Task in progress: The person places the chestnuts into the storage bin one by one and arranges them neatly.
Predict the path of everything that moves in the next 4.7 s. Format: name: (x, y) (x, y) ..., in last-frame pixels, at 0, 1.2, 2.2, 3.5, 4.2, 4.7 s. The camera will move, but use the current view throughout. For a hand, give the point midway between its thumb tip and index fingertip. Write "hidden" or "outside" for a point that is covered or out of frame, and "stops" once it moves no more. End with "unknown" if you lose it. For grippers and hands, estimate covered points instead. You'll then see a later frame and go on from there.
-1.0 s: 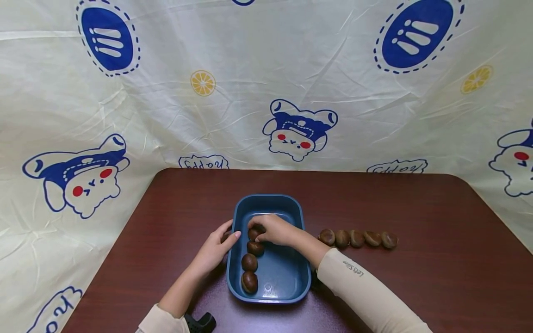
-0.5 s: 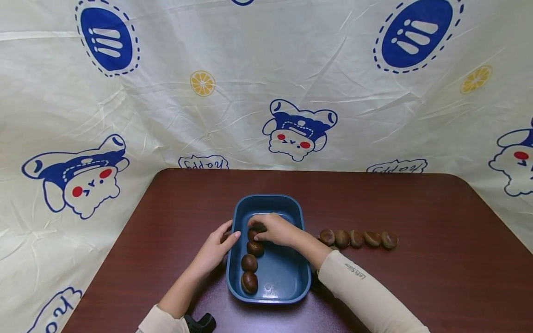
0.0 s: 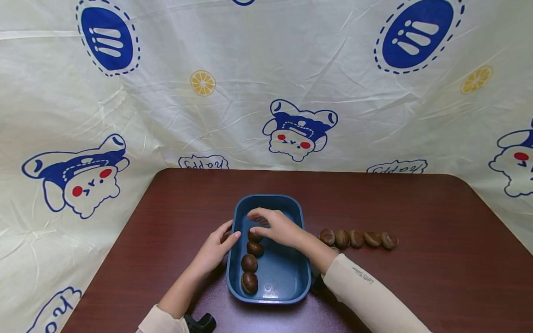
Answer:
brown chestnut: hidden (330, 260) (330, 260) (332, 253) (313, 227) (288, 218)
right hand: (259, 222) (292, 221) (326, 237) (334, 249) (315, 228) (290, 220)

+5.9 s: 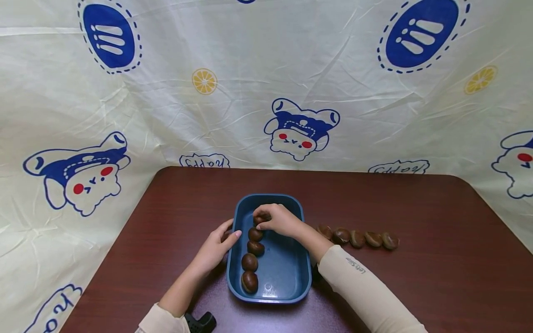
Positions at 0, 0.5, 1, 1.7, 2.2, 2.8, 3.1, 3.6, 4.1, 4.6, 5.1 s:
right hand: (264, 219) (265, 219) (265, 214) (272, 209) (289, 209) (317, 213) (336, 214) (365, 219) (391, 225) (392, 235) (392, 235)

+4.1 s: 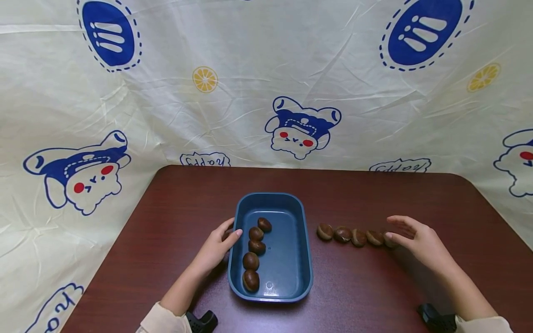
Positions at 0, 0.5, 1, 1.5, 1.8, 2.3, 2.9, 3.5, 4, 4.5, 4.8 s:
brown chestnut: (389, 240) (391, 239) (391, 238) (385, 228) (373, 224) (344, 222) (310, 227) (283, 242) (272, 261) (272, 273) (273, 274)
right hand: (393, 224) (393, 234) (393, 234) (388, 224) (376, 221) (350, 221) (315, 226) (287, 242) (277, 260) (279, 275) (279, 276)

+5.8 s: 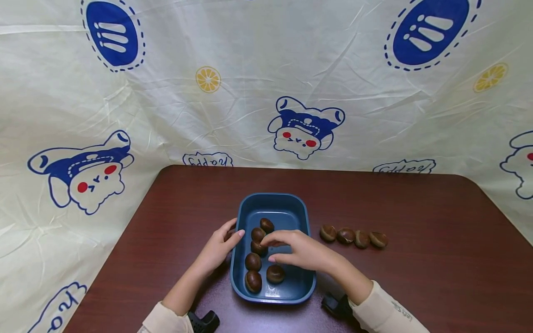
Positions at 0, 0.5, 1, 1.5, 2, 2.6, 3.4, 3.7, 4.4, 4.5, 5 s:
brown chestnut: (378, 240) (378, 240) (378, 240) (378, 240) (378, 240) (379, 239) (383, 239) (381, 235) (361, 225) (356, 224) (329, 221)
right hand: (274, 250) (288, 235) (314, 227) (348, 225) (374, 228) (378, 234) (385, 235) (383, 233) (363, 224) (359, 223) (333, 222)

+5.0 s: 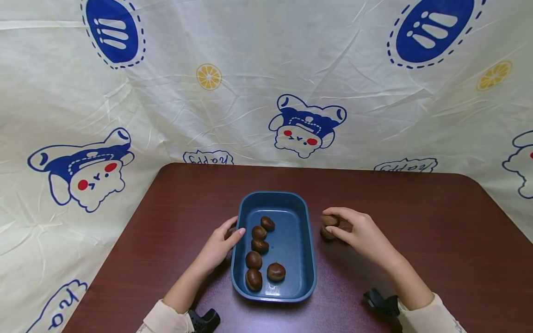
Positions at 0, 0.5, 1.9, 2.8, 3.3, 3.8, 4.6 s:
brown chestnut: (330, 220) (300, 224) (276, 253) stops
right hand: (334, 220) (303, 225) (280, 251) (284, 231) (303, 220) (327, 219) (357, 225)

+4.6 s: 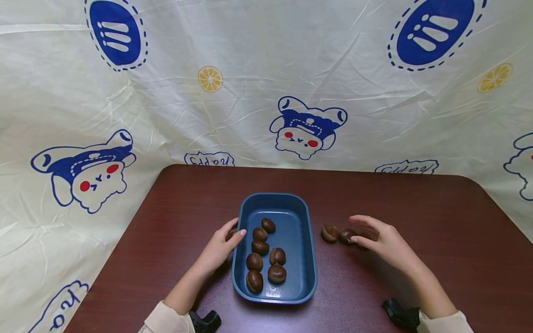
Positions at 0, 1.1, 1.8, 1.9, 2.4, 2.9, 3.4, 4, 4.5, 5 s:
brown chestnut: hidden (364, 239) (359, 226) (357, 223) (334, 216) (307, 218) (291, 226) (279, 233) (278, 238) (279, 239)
right hand: (358, 227) (366, 237) (364, 223) (361, 220) (340, 214) (312, 218) (295, 226) (283, 233) (282, 237) (283, 239)

